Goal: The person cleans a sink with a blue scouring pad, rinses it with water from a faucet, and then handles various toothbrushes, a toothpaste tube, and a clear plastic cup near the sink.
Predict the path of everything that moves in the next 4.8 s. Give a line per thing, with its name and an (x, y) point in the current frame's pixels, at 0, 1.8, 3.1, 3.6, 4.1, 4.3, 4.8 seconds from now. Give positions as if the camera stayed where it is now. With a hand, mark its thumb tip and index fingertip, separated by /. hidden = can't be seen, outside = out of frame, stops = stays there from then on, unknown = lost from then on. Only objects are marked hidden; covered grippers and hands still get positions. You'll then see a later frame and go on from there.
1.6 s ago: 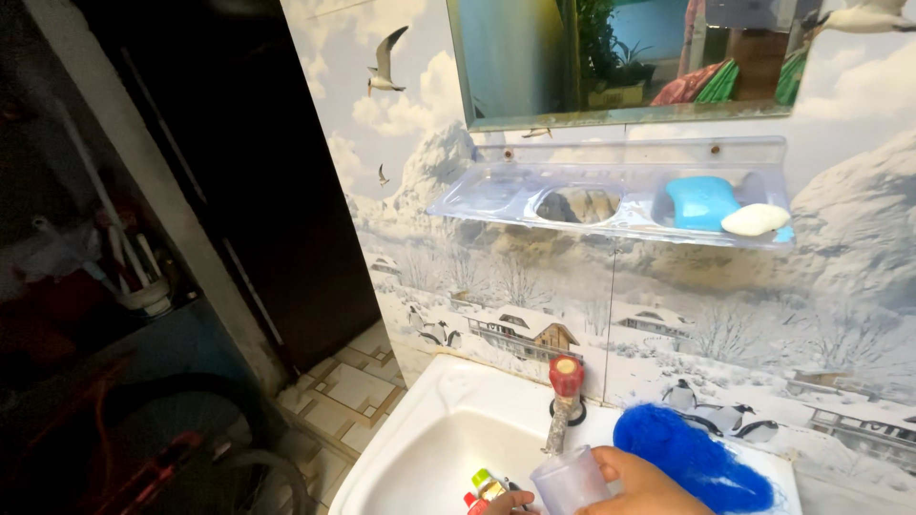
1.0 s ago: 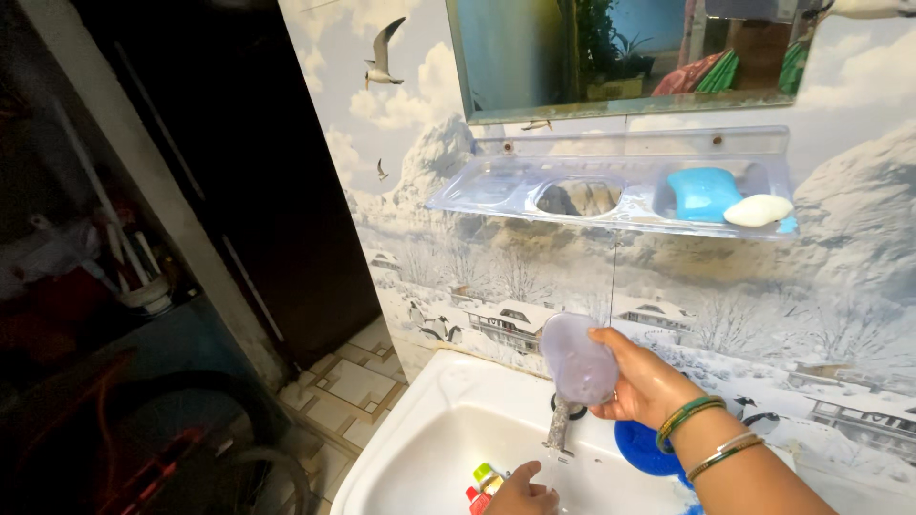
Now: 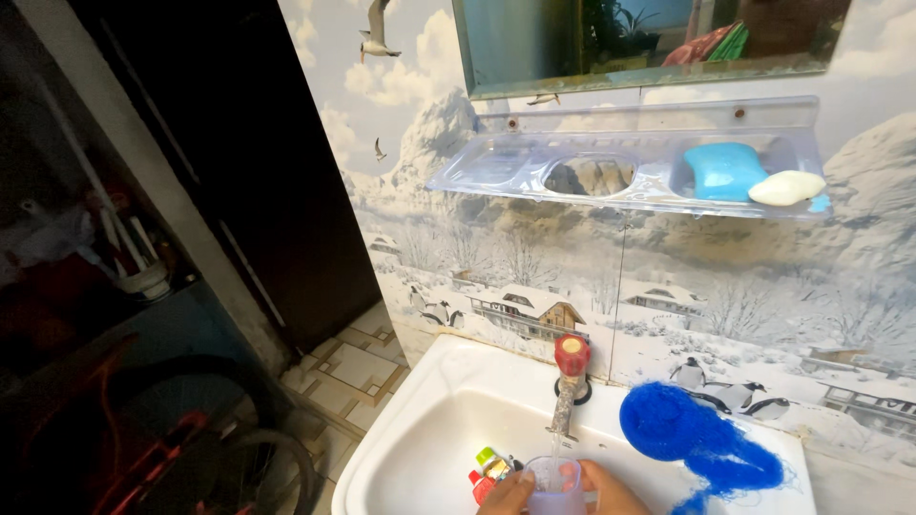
clear plastic cup: (554, 488) (503, 404) (551, 489) (540, 481) (569, 436) (578, 411) (603, 105)
left hand: (522, 472)/(530, 479) (481, 415)/(501, 368) (554, 494)/(539, 479) (542, 474)/(537, 477) (540, 431)/(552, 431) (567, 402)/(549, 351) (603, 290)/(574, 267)

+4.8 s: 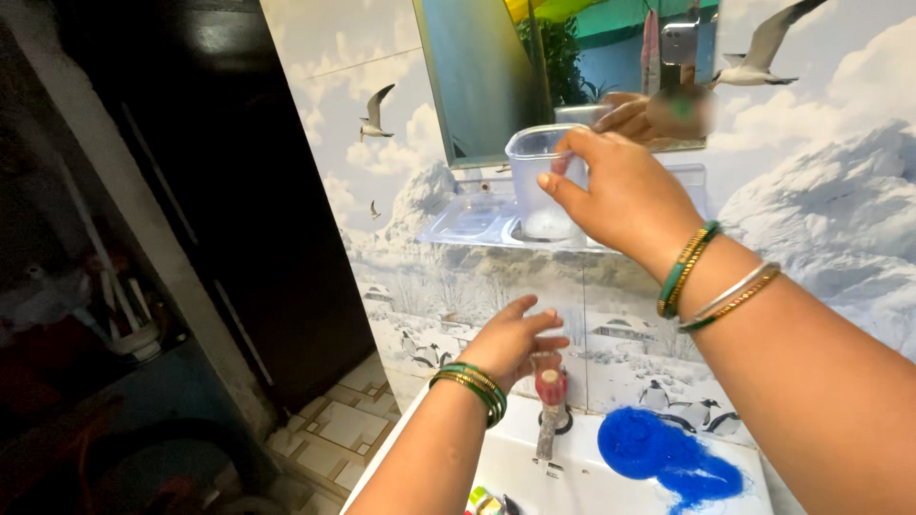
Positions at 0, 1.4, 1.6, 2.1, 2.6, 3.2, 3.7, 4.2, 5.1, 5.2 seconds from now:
clear plastic cup: (550, 180) (546, 262) stops
left hand: (551, 313)/(534, 301) (553, 299)/(537, 259) (563, 300)/(533, 257) (568, 306)/(526, 261) (548, 329)/(507, 283) outside/(473, 494) outside/(477, 500) (526, 509)/(530, 503) (531, 506)/(536, 500) (531, 503)/(537, 497)
right hand: (541, 178)/(565, 160) (552, 240)/(551, 208) (552, 242)/(542, 220) (585, 243)/(555, 234) (554, 264)/(532, 243) outside outside (529, 383)/(534, 366) (527, 383)/(541, 378) (527, 383)/(541, 378)

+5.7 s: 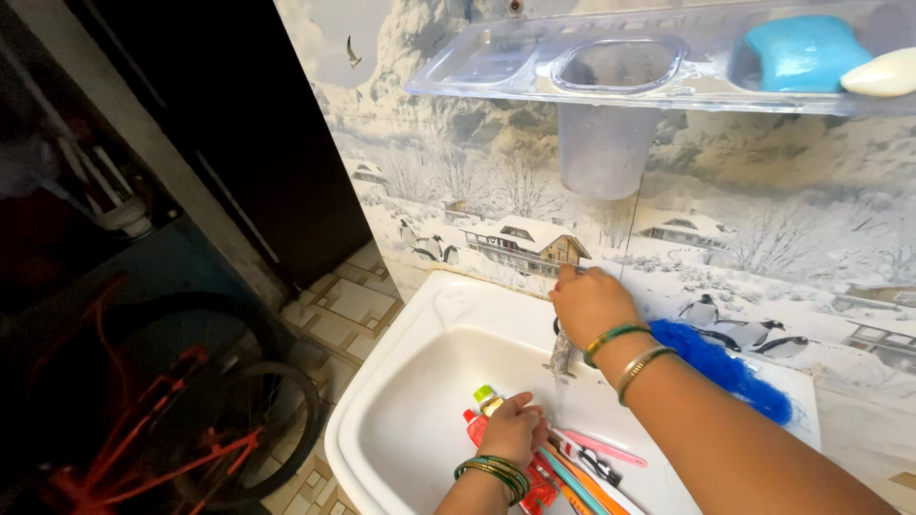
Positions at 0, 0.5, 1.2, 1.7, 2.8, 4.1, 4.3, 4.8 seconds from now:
blue scouring pad: (719, 366) (719, 366) (653, 508) (697, 379) (734, 397) stops
teal toothbrush: (564, 475) (534, 445) (586, 495) (586, 495) (540, 442) (542, 470) stops
left hand: (533, 415)/(531, 398) (510, 423)/(512, 422) (550, 429)/(547, 414) (601, 460)/(605, 450) (517, 431)/(506, 417) (535, 401)/(550, 412) (539, 413)/(552, 411) (539, 412)/(552, 404)
right hand: (556, 299)/(573, 283) (560, 487)/(536, 428) (649, 473)/(644, 465) (704, 372)/(671, 361) (560, 476)/(554, 436) (567, 424)/(564, 405) (570, 415)/(556, 402) (567, 402)/(557, 421)

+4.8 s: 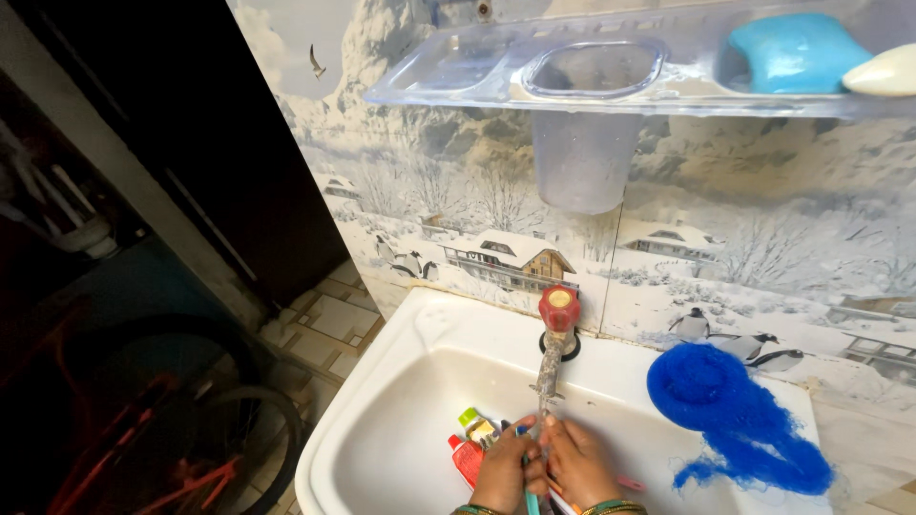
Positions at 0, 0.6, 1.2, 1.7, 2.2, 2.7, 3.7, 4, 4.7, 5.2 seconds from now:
teal toothbrush: (531, 491) (533, 493) (539, 514) outside outside (563, 490) (584, 514) outside (552, 468) (555, 468)
red and orange toothbrush: hidden hidden (578, 495) (577, 498) (570, 495) (589, 514) (562, 472) (574, 496) (544, 438) (538, 419)
left hand: (525, 430)/(538, 421) (530, 425)/(544, 429) (528, 419)/(539, 435) (531, 412)/(547, 433) (545, 422)/(550, 448) (534, 425)/(535, 401) (526, 399)/(549, 408) (528, 394)/(546, 417) (526, 398)/(543, 402) (542, 414)/(545, 400)
right hand: (553, 418)/(544, 439) (532, 421)/(529, 417) (539, 417)/(530, 401) (546, 406)/(541, 407) (547, 403)/(543, 416) (539, 415)/(539, 404) (558, 448)/(556, 473) (550, 450)/(551, 477) (553, 433)/(538, 440) (548, 444)/(540, 433)

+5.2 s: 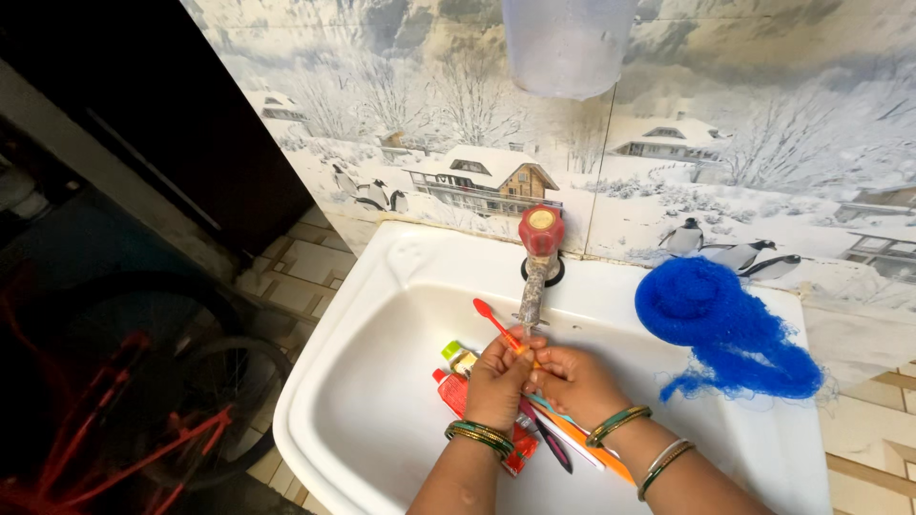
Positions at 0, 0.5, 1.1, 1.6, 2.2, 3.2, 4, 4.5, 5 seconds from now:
red and orange toothbrush: (524, 352) (524, 352) (520, 353) (514, 347) (521, 347) (554, 390) (561, 407) (558, 400) (553, 394)
left hand: (528, 347)/(530, 332) (509, 336)/(522, 336) (522, 341)/(527, 352) (522, 348)/(518, 325) (520, 340)/(522, 320) (529, 346)/(540, 336) (530, 342)/(543, 345) (528, 345)/(543, 340) (520, 339)/(544, 346)
right hand: (535, 375)/(526, 366) (533, 364)/(527, 379) (542, 367)/(527, 375) (541, 379)/(527, 374) (537, 375)/(538, 370) (557, 397)/(542, 393) (548, 387)/(542, 397) (545, 385)/(536, 379) (540, 375)/(532, 384)

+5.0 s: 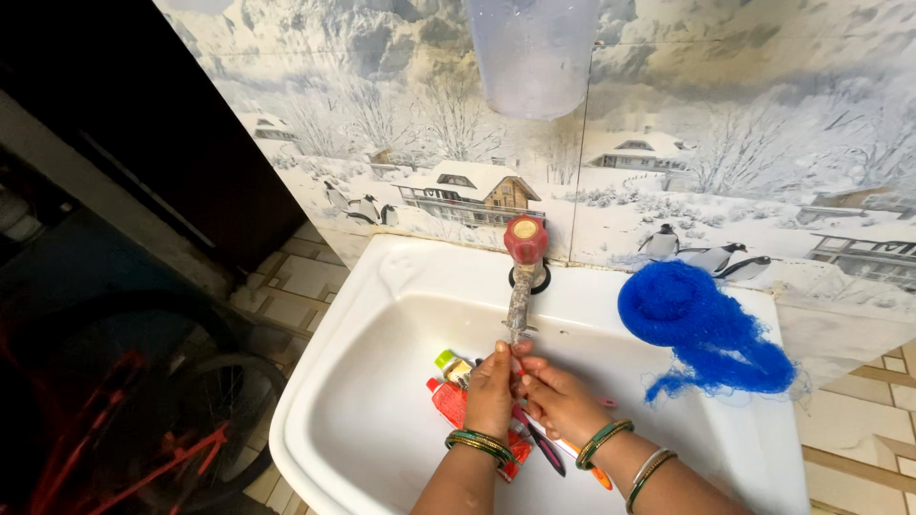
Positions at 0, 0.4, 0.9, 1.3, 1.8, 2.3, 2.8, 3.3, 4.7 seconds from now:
red and orange toothbrush: (538, 396) (548, 413) (519, 390) (445, 316) (472, 266) (455, 278) stops
pink and black toothbrush: (531, 429) (531, 429) (531, 429) (531, 429) (531, 429) (531, 429) (523, 378) (522, 432) (531, 438)
left hand: (506, 345)/(530, 350) (518, 353)/(529, 358) (494, 349)/(503, 352) (394, 301)/(401, 303) (446, 258)/(422, 257) (467, 335)/(455, 324) (484, 373)/(478, 362) (503, 349)/(514, 341) (515, 353)/(527, 350)
right hand: (528, 379)/(520, 388) (529, 369)/(519, 386) (515, 367)/(506, 379) (529, 358)/(506, 328) (543, 349)/(524, 322) (526, 397)/(520, 378) (535, 390)/(537, 394) (528, 430)/(522, 434) (523, 377)/(517, 395)

